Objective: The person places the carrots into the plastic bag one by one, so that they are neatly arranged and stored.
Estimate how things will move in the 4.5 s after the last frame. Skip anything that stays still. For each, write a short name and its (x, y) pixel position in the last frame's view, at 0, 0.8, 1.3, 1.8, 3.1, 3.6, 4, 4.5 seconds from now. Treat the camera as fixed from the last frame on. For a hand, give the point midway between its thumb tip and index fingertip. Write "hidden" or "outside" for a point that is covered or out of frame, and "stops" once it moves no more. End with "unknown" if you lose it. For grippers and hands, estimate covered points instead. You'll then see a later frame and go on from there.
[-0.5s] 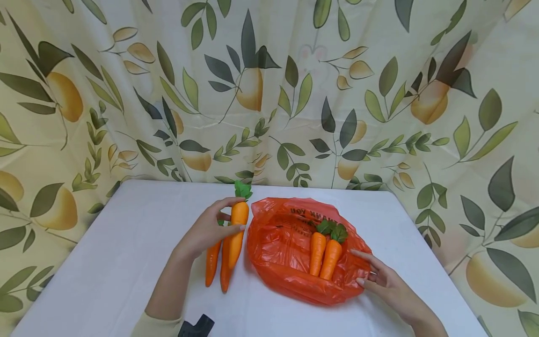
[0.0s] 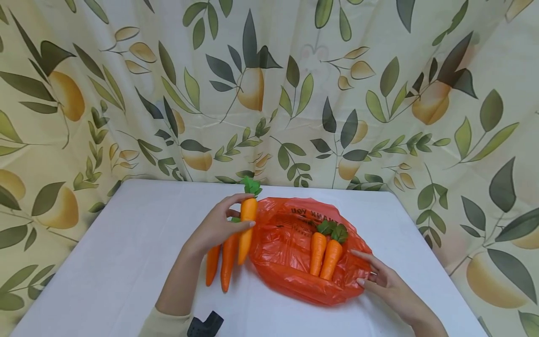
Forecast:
light orange carrot: (247, 228) (269, 230) (282, 232) (295, 236) (306, 242) (305, 237) (307, 244) (305, 247)
left hand: (264, 210) (287, 211) (301, 212) (312, 217) (322, 224) (320, 219) (322, 229) (320, 236)

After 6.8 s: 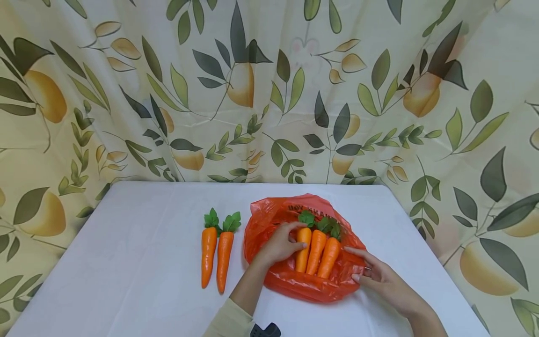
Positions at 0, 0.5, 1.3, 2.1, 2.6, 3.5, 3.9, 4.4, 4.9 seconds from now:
left hand: (316, 235) (314, 231) (311, 222) (294, 219) (280, 217) (240, 224) (226, 227) (217, 229) (219, 234)

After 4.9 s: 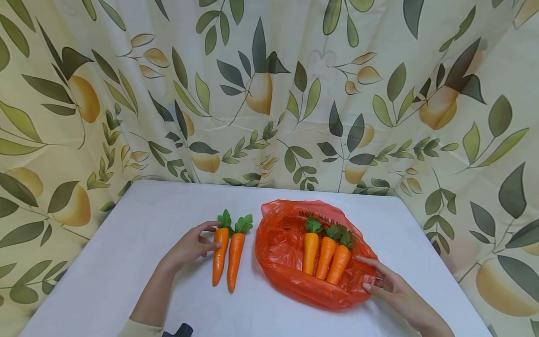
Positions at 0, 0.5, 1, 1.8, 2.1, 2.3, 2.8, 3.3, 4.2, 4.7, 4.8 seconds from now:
orange carrot: (220, 256) (220, 255) (219, 255) (215, 250) (219, 249) (220, 246) (223, 238) (231, 232) (249, 230) (261, 230) (263, 230)
left hand: (231, 234) (233, 240) (233, 240) (228, 234) (231, 232) (231, 229) (235, 221) (239, 216) (255, 213) (266, 214) (269, 213)

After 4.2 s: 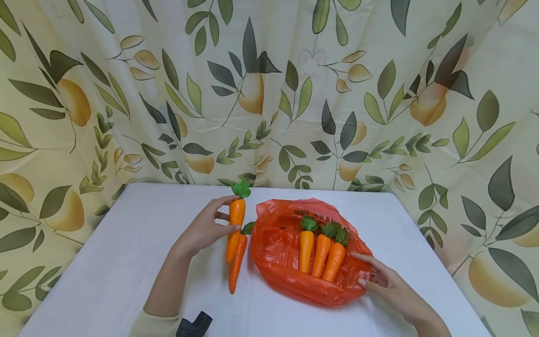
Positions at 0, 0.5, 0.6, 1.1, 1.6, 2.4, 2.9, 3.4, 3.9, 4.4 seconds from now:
orange carrot: (235, 229) (246, 229) (249, 229) (259, 228) (270, 228) (290, 227) (301, 235) (302, 239) (299, 242) (300, 245)
left hand: (250, 213) (261, 213) (263, 212) (274, 211) (285, 211) (304, 211) (316, 219) (317, 223) (313, 228) (314, 232)

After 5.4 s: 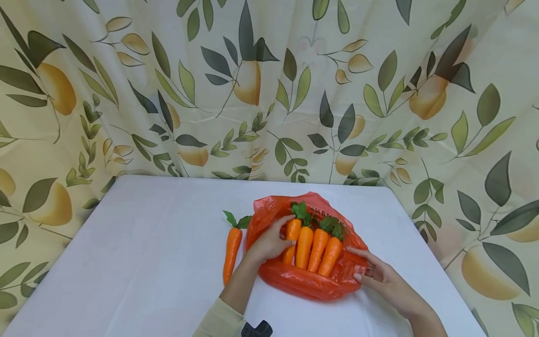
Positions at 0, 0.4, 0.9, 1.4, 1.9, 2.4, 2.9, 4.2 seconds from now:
left hand: (304, 229) (304, 229) (304, 230) (302, 231) (304, 231) (303, 229) (304, 226) (291, 223)

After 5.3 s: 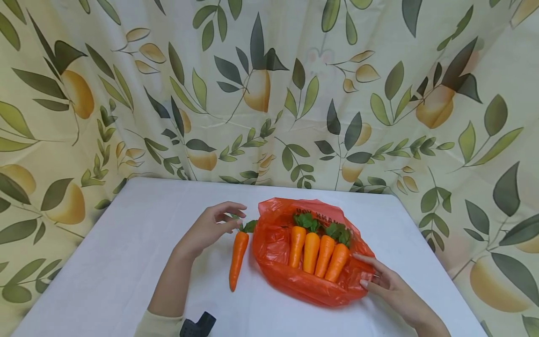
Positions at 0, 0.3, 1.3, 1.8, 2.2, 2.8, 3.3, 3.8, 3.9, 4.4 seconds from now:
left hand: (254, 215) (245, 216) (244, 231) (249, 236) (253, 238) (256, 242) (253, 240) (252, 239) (252, 239) (252, 232)

